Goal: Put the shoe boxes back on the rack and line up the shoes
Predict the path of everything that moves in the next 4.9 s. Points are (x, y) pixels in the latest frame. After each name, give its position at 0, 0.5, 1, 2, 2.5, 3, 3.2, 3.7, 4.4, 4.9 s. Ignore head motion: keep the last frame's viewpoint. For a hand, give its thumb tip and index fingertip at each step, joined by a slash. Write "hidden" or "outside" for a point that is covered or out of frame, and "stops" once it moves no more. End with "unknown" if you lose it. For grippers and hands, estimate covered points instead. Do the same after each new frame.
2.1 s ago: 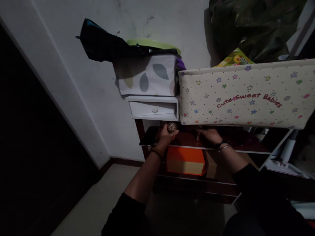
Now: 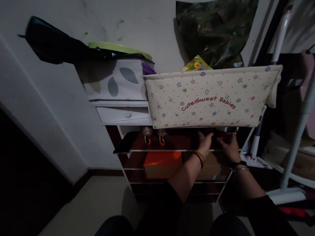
dark red high heel: (209, 136) (188, 135) (184, 136) stops
dark red high heel: (222, 137) (211, 135) (198, 136) (197, 135) (195, 138) stops
left hand: (213, 132)/(204, 126) (194, 133)/(188, 130) (191, 137)/(184, 133) (191, 138)/(184, 130) (173, 151)/(167, 140) unknown
right hand: (217, 138)/(225, 134) (205, 135)/(211, 130) (191, 138)/(197, 130) (192, 139)/(196, 131) (196, 143)/(205, 134) (193, 143)/(204, 134) (168, 147)/(174, 135) (159, 142)/(165, 137) (190, 179)/(194, 170) (207, 228)/(215, 176)

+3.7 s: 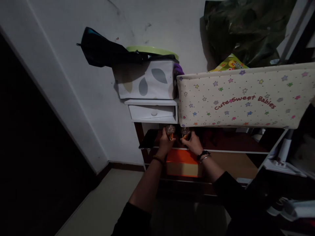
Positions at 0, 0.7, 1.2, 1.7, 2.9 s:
left hand: (174, 140)/(166, 127) (184, 172)/(177, 163) (200, 228)/(182, 168) outside/(178, 188) (176, 168)/(176, 175)
right hand: (181, 140)/(186, 135) (215, 177)/(218, 170) (255, 223)/(255, 175) outside/(274, 197) (229, 139)/(231, 129)

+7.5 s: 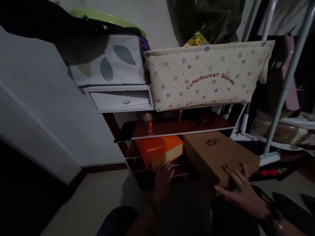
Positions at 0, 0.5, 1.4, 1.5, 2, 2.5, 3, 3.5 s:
brown UGG shoe box: (220, 156) (245, 188) (206, 145) stops
left hand: (164, 166)/(166, 166) (195, 177)/(192, 168) (202, 170)/(197, 161) (189, 168)/(186, 162) (180, 178)/(179, 174) (185, 187)/(182, 198) (148, 180)/(160, 194) (141, 179)/(154, 196)
right hand: (226, 188)/(220, 186) (292, 205)/(276, 195) (224, 154)/(219, 149) (224, 155)/(220, 153) (198, 187)/(199, 192) (184, 190)/(191, 198) (239, 166)/(226, 184) (234, 167)/(222, 186)

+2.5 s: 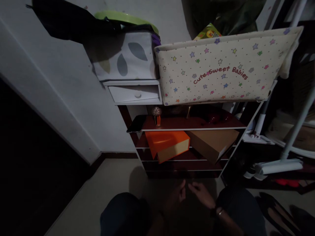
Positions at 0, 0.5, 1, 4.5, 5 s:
orange shoe box: (168, 146) (168, 146) (168, 146) (169, 168) (160, 155)
left hand: (187, 179)/(184, 189) (151, 164)/(161, 180) (145, 163)/(156, 181) (147, 176)/(145, 163) (138, 148)/(146, 142)
right hand: (186, 181)/(192, 191) (242, 163)/(227, 180) (237, 164)/(223, 182) (191, 183)/(192, 179) (169, 175)/(179, 165)

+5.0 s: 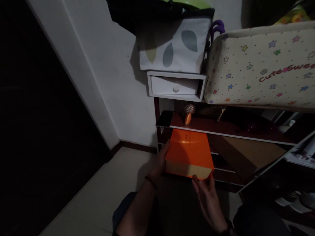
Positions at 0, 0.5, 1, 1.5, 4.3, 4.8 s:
orange shoe box: (190, 155) (184, 145) (184, 141) stops
brown UGG shoe box: (249, 157) (249, 157) (249, 157) (249, 157) (270, 188) (261, 180)
left hand: (170, 143)/(175, 139) (160, 134)/(168, 136) (166, 134)/(168, 136) (174, 147)/(165, 142) (238, 198)/(228, 172) (234, 191)/(224, 170)
right hand: (202, 179)/(207, 170) (194, 160)/(198, 154) (193, 154)/(197, 148) (241, 180)/(256, 172) unknown

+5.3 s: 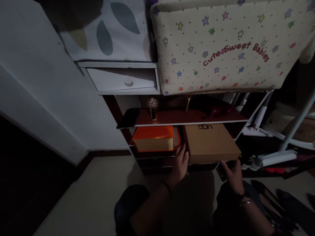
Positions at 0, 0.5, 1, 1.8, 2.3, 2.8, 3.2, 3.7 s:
brown UGG shoe box: (210, 143) (201, 137) (197, 137) stops
glittery gold high heel: (186, 102) (186, 102) (186, 102) (186, 102) (186, 105) (181, 106) (177, 107) (173, 107)
left hand: (187, 151)/(186, 144) (140, 142)/(133, 139) (143, 142)/(138, 138) (148, 140)/(136, 130) (158, 108)/(148, 100) (159, 108)/(152, 103) (162, 109)/(155, 101) (162, 115)/(151, 102)
right hand: (222, 160)/(229, 157) (210, 145)/(213, 140) (206, 144)/(209, 137) (214, 131)/(220, 118) (176, 96)/(176, 90) unknown

